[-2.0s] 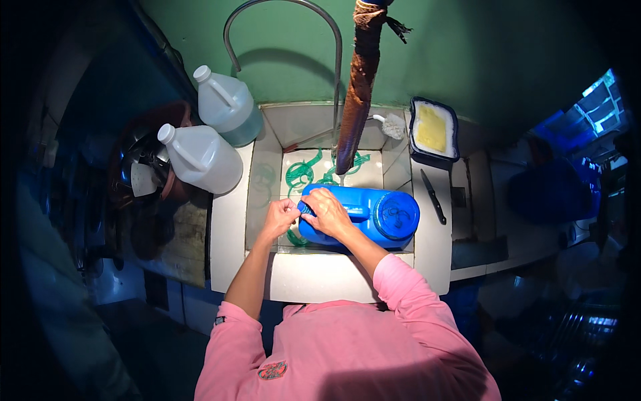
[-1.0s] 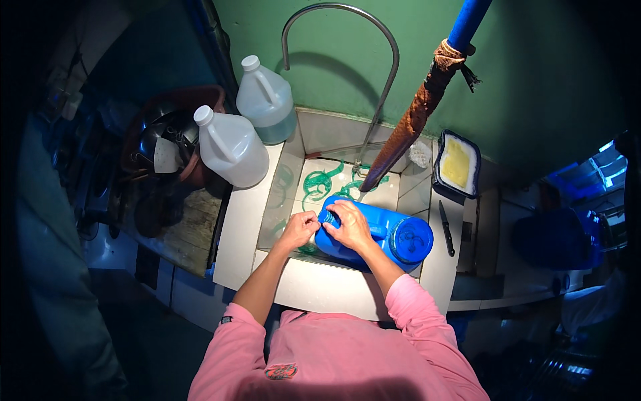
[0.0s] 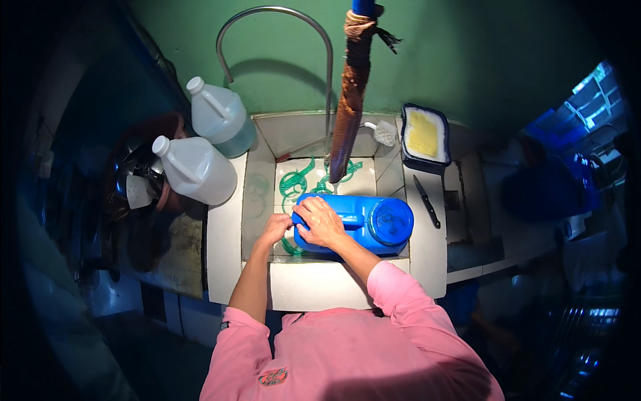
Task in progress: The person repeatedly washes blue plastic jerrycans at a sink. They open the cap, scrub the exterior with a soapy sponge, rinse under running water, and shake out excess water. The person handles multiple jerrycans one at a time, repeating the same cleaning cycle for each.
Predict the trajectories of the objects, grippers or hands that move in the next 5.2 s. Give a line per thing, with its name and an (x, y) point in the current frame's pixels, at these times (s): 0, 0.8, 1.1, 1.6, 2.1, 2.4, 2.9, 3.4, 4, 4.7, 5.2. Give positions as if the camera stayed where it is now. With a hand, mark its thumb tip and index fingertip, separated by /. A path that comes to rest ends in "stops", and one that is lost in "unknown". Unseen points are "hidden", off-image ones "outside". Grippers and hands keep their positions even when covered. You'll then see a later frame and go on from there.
blue plastic jerrycan: (353, 225) (351, 224) (349, 224) (351, 226) (351, 227) (351, 227) (345, 227) (326, 231) (327, 229) stops
black-handled knife: (428, 203) (428, 203) (428, 203) (411, 221) (403, 211) (395, 205) (421, 208) (430, 222) stops
green plastic cap seal: hidden hidden hidden hidden hidden hidden hidden (354, 206) (347, 205) (361, 202) (363, 217)
left hand: (292, 220)/(289, 228) (275, 215)/(275, 209) (266, 204)/(252, 197) (376, 224)/(364, 214) (377, 229)/(364, 222) (377, 228)/(363, 222) (369, 228)/(356, 214) (345, 210)/(340, 210) (340, 209)/(337, 211) (339, 210)/(337, 206) (310, 178)/(312, 180)
right hand: (299, 227)/(296, 209) (304, 226)/(299, 203) (405, 201)/(414, 188) (424, 233)/(421, 218) (413, 216)/(412, 212) (407, 213)/(407, 210) (425, 216)/(428, 203) (360, 217)/(367, 201) (356, 205)/(355, 204) (378, 196)/(381, 195) (380, 255)/(382, 260)

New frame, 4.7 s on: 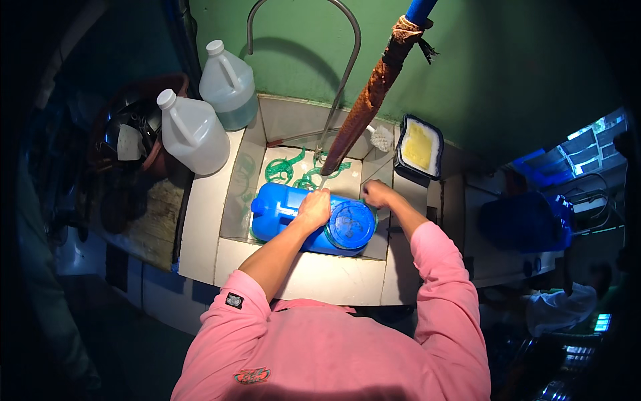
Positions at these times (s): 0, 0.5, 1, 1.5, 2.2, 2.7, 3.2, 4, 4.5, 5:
blue plastic jerrycan: (312, 220) (314, 215) (314, 213) (314, 216) (319, 218) (319, 198) stops
large blue screw cap: (352, 224) (352, 224) (347, 212) (353, 219) (367, 200) stops
yellow sponge: (419, 145) (419, 145) (419, 145) (419, 145) (419, 145) (415, 138) (376, 163) (405, 248) (376, 205) (317, 180)
blue hose with brown cloth-wrapped end: (373, 95) (373, 95) (373, 95) (373, 95) (365, 115) (376, 89) stops
green plastic cap seal: (347, 199) (348, 213) hidden hidden hidden hidden hidden hidden hidden hidden
left hand: (324, 204)/(322, 199) (302, 166)/(303, 168) (311, 203)/(303, 194) (294, 199)/(295, 184) (290, 207)/(294, 193) (312, 201)/(306, 191) (317, 202)/(312, 191) (319, 202)/(311, 191) (325, 201)/(311, 194) (320, 213)/(321, 191)
right hand: (363, 197)/(366, 197) (361, 252)/(362, 257) (327, 230)/(344, 192) (338, 208)/(352, 190) (288, 206)/(299, 198) (403, 144)/(420, 130) (374, 174)/(376, 163) (406, 229)/(412, 230) (370, 199)/(378, 194) (327, 180)/(329, 168)

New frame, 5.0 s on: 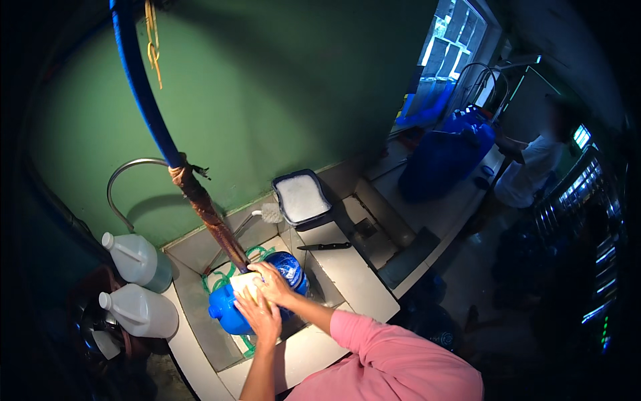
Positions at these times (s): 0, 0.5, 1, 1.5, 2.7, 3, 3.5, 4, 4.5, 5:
blue plastic jerrycan: (257, 295) (267, 295) (273, 303) (279, 300) (269, 295) (268, 307) (271, 313) (273, 315) (254, 332) (239, 326)
yellow sponge: (246, 285) (241, 281) (216, 297) (232, 316) (282, 278) (280, 282) (285, 275) (222, 309) (274, 253) (270, 253)
left hand: (270, 306)/(256, 290) (268, 292)/(257, 281) (247, 299)/(226, 291) (236, 309)/(231, 302) (262, 291)/(256, 277) (262, 314)/(252, 300) (288, 342)/(275, 336) (291, 356)/(285, 355) (231, 380)/(220, 380) (204, 382)/(197, 378)
right hand: (253, 279)/(248, 269) (261, 297)/(254, 287) (259, 305)/(263, 293) (272, 304)/(273, 289) (294, 284)/(286, 273) (269, 299)/(267, 298) (275, 288)/(268, 286) (242, 314)/(226, 306) (265, 259)/(270, 255) (267, 255)/(255, 245)

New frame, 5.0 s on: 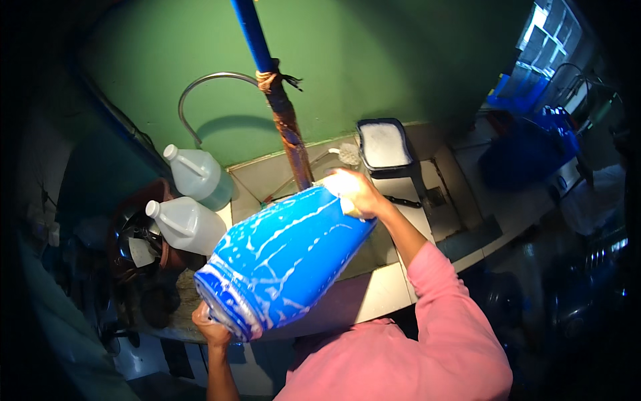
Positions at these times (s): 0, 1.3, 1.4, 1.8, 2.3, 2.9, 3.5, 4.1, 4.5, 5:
blue plastic jerrycan: (285, 259) (318, 233) (321, 232) (330, 228) (331, 230) (328, 225) (320, 234) (315, 228) (330, 229) (331, 230)
yellow sponge: (340, 190) (382, 144) stops
blue hose with brown cloth-wrapped end: (287, 130) (287, 130) (287, 130) (281, 146) (288, 139) (268, 151) (223, 154) (250, 146) (285, 150) (291, 144)
left hand: (230, 306)/(223, 300) (310, 240)/(300, 230) (298, 233)/(285, 223) (285, 237)/(281, 227) (290, 238)/(277, 221) (244, 230)/(260, 226) (226, 234)/(233, 232) (247, 222)/(251, 220) (267, 224)/(275, 223) (282, 230)/(279, 226)
right hand: (337, 192)/(327, 179) (326, 220)/(332, 197) (321, 224)/(333, 195) (253, 222)/(262, 219) (282, 216)/(289, 217) (248, 236)/(246, 236) (206, 243)/(204, 239) (236, 230)/(238, 226) (264, 225)/(265, 220) (290, 216)/(299, 221)

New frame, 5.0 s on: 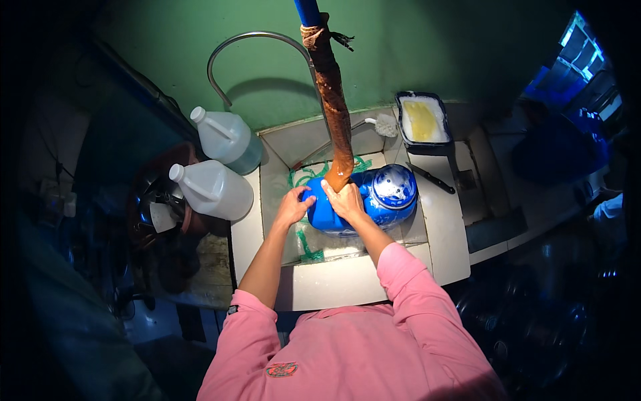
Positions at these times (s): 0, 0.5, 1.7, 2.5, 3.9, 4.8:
blue plastic jerrycan: (361, 202) (362, 203) (344, 191) (340, 190) (347, 209) (344, 210)
large blue screw cap: (395, 185) (395, 185) (395, 185) (395, 185) (395, 185) (367, 199)
blue hose with brown cloth-wrapped end: (335, 108) (335, 105) (385, 100) (355, 110) (386, 101) (374, 102)
left hand: (312, 198)/(308, 194) (330, 195)/(326, 181) (336, 173)/(322, 170) (333, 178)/(323, 173) (340, 215)/(334, 205) (339, 208)/(328, 201)
right hand: (321, 185)/(330, 190) (330, 173)/(340, 162) (389, 181)/(394, 175) (348, 194)/(354, 192) (340, 159)/(348, 166) (352, 187)/(360, 174)

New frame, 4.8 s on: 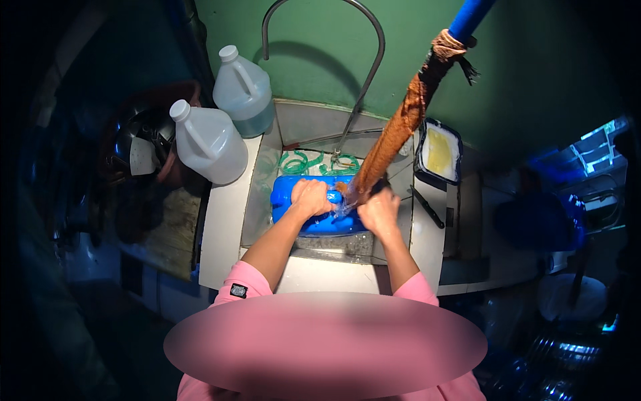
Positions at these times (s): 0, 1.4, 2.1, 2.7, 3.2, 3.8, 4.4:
blue plastic jerrycan: (327, 207) (330, 206) (331, 206) (326, 215) (320, 214) (332, 203) (391, 184)
large blue screw cap: (369, 209) (367, 240) (367, 240) (367, 240) (367, 240) (367, 240) hidden
blue hose with brown cloth-wrapped end: (408, 118) (411, 112) (400, 111) (397, 115) (409, 124) (428, 100) (428, 100)
left hand: (330, 206)/(321, 195) (332, 208)/(323, 196) (333, 208)/(326, 195) (314, 219)/(304, 210) (289, 215)/(273, 206) (348, 193)/(332, 193) (326, 114)/(342, 113)
right hand: (354, 191)/(365, 180) (389, 192)/(388, 187) (340, 183)/(348, 186) (398, 194)/(392, 194) (395, 208)/(397, 188) (376, 199)/(392, 183) (435, 222)/(431, 183)

